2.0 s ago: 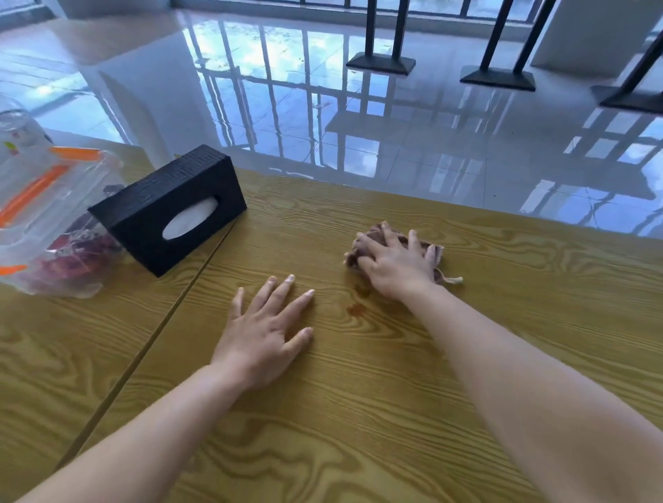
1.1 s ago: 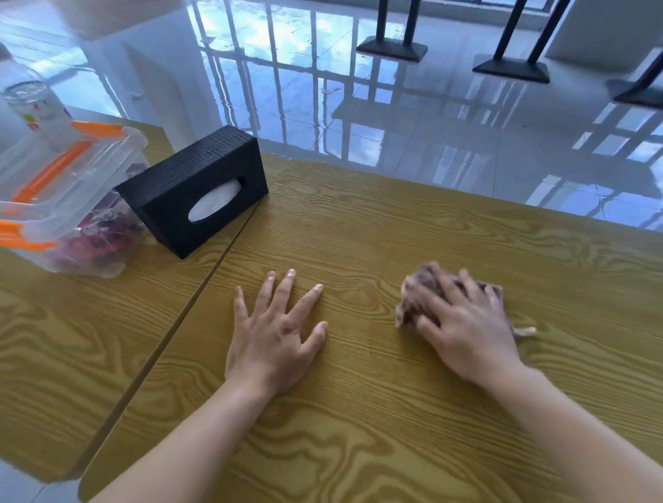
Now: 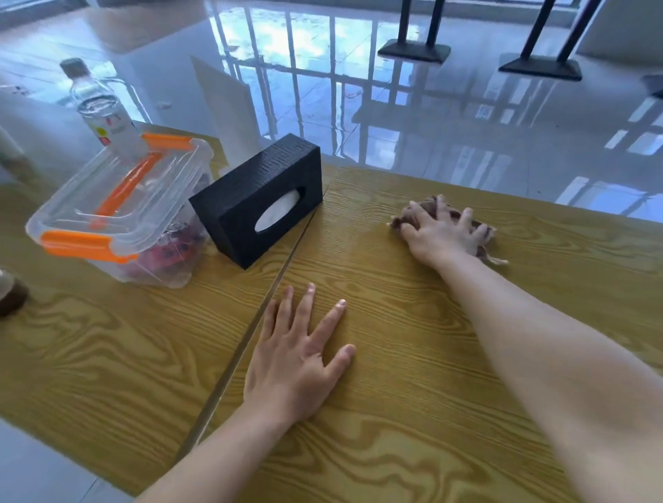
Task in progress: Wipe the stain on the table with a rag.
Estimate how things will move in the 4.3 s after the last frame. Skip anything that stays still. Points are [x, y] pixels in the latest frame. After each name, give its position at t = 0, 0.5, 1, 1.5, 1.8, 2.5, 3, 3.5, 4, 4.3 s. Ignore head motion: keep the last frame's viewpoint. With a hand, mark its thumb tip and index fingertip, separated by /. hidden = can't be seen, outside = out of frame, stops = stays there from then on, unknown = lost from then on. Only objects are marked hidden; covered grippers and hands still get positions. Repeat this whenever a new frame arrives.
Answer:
brown rag: [440, 224] [483, 308] [640, 389] [482, 363] [477, 313] [461, 412] [386, 419] [347, 407] [197, 365] [139, 346]
left hand: [353, 345]/[342, 295] [354, 346]/[342, 296] [372, 389]/[362, 337] [369, 392]/[363, 339] [369, 390]/[359, 335] [344, 395]/[350, 344] [382, 467]/[368, 364] [310, 421]/[331, 395] [174, 395]/[187, 358] [122, 392]/[130, 344]
right hand: [403, 223]/[412, 204] [438, 315]/[439, 281] [588, 387]/[581, 347] [456, 390]/[434, 341] [433, 317]/[437, 284] [425, 436]/[415, 379] [389, 465]/[413, 375] [372, 435]/[364, 421] [215, 392]/[210, 351] [155, 364]/[150, 327]

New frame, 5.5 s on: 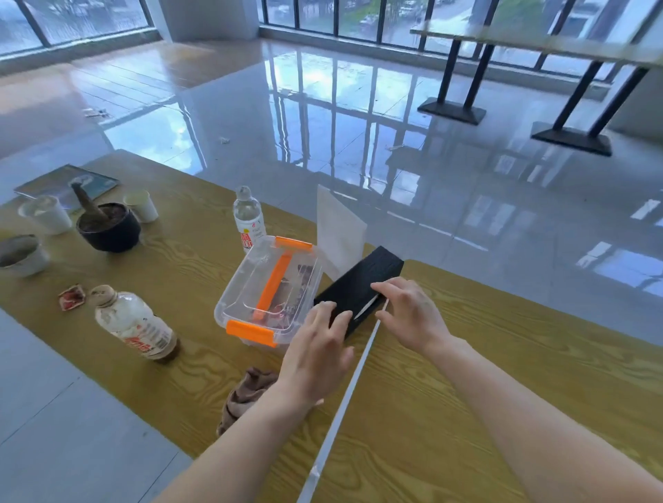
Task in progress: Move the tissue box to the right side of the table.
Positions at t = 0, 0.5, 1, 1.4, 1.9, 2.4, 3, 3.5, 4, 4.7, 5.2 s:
black tissue box: [358, 287] [371, 277] [381, 285] [422, 306] [526, 370] outside outside outside outside outside outside
left hand: [348, 347]/[346, 310] [363, 307]/[349, 268] [353, 313]/[357, 275] [391, 331]/[401, 282] [471, 378]/[501, 332] [630, 489]/outside outside outside outside outside outside
right hand: [380, 311]/[374, 281] [397, 286]/[380, 241] [408, 283]/[386, 260] [456, 315]/[437, 279] [574, 395]/[554, 340] outside outside outside outside outside outside

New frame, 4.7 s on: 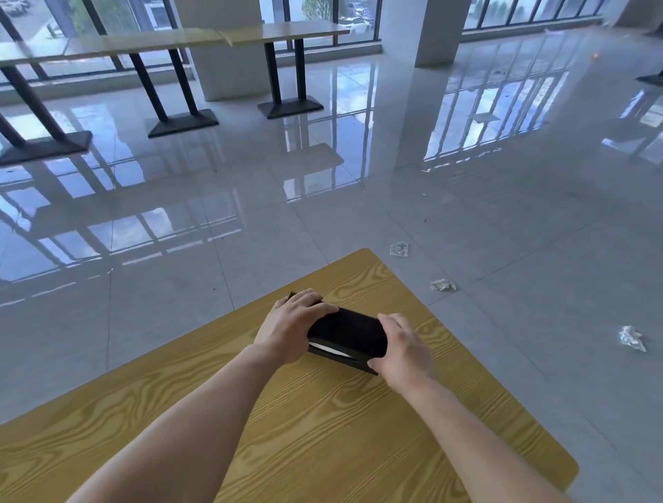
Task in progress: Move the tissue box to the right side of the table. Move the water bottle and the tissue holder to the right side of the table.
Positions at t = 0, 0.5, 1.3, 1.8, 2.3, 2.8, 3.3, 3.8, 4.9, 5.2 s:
black tissue box: [345, 336] [345, 333] [340, 329] [332, 339] stops
left hand: [304, 330]/[336, 305] [304, 338]/[333, 301] [220, 395]/[205, 341] outside unknown
right hand: [368, 360]/[381, 312] [368, 359]/[380, 310] [282, 367]/[279, 328] outside outside unknown

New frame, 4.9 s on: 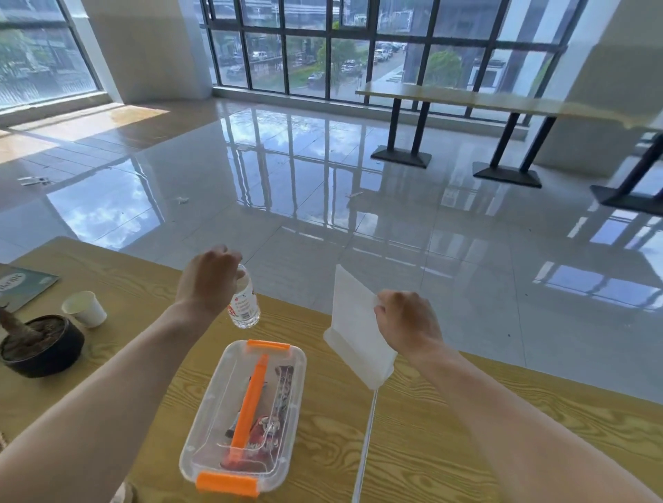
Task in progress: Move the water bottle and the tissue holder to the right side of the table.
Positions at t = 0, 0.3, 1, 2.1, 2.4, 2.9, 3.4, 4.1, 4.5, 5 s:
clear water bottle: [241, 299] [297, 299] [569, 452] outside outside outside outside outside outside hidden
white acrylic stand holder: [359, 328] [413, 344] outside outside outside outside outside outside hidden hidden
left hand: [235, 276]/[230, 269] [295, 263]/[292, 252] [559, 381]/[555, 358] outside outside outside outside outside unknown
right hand: [388, 304]/[393, 316] [451, 319]/[452, 333] outside outside outside outside outside unknown

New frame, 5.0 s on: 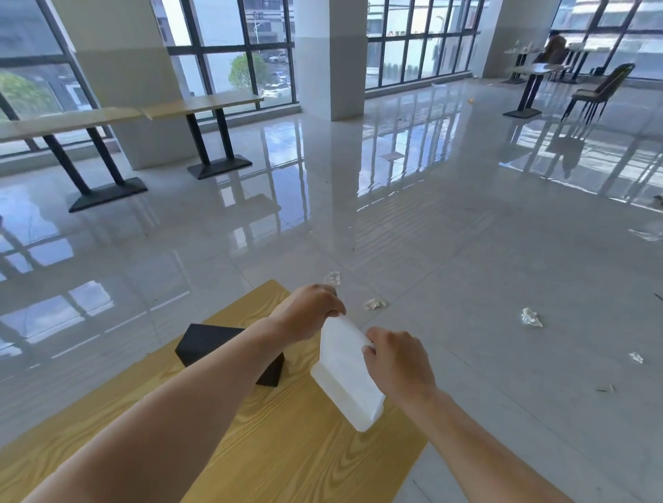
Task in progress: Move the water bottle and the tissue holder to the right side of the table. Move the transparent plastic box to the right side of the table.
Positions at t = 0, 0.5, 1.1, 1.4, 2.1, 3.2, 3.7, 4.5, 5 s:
white acrylic stand holder: [348, 372] [321, 341] [288, 302] [279, 291] [272, 286] [267, 285] [269, 279] stops
left hand: [333, 306]/[344, 310] [302, 291]/[312, 294] [270, 258]/[278, 262] [260, 251]/[268, 252] [253, 244]/[262, 244] [259, 251]/[263, 238] [260, 250]/[261, 230] [144, 347]/[120, 309] outside
right hand: [371, 342]/[379, 352] [336, 321]/[339, 326] [305, 287]/[310, 290] [293, 277]/[295, 278] [281, 270]/[285, 273] [277, 267]/[282, 271] [273, 261]/[285, 248] [210, 327]/[210, 299] outside

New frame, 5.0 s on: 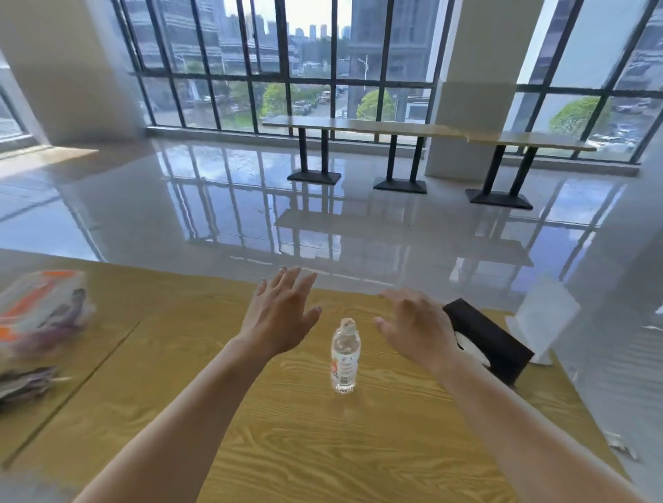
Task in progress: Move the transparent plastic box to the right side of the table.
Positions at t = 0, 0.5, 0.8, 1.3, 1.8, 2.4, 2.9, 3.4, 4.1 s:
clear plastic box with orange handle: [41, 311] [41, 311] [41, 311] [41, 311] [41, 311] [45, 308] [85, 301] [148, 321] [246, 357]
left hand: [320, 304]/[313, 267] [100, 333]/[94, 294] [32, 331]/[22, 301] [6, 319]/[1, 300] outside [23, 298]/[12, 278] [62, 290]/[57, 272] [130, 311]/[133, 287] [228, 349]/[227, 321]
right hand: [373, 316]/[381, 291] [150, 320]/[164, 289] [83, 312]/[97, 288] [45, 301]/[58, 288] [29, 300]/[47, 300] [56, 297]/[56, 301] [90, 296]/[93, 301] [151, 322]/[146, 332] [262, 362]/[257, 372]

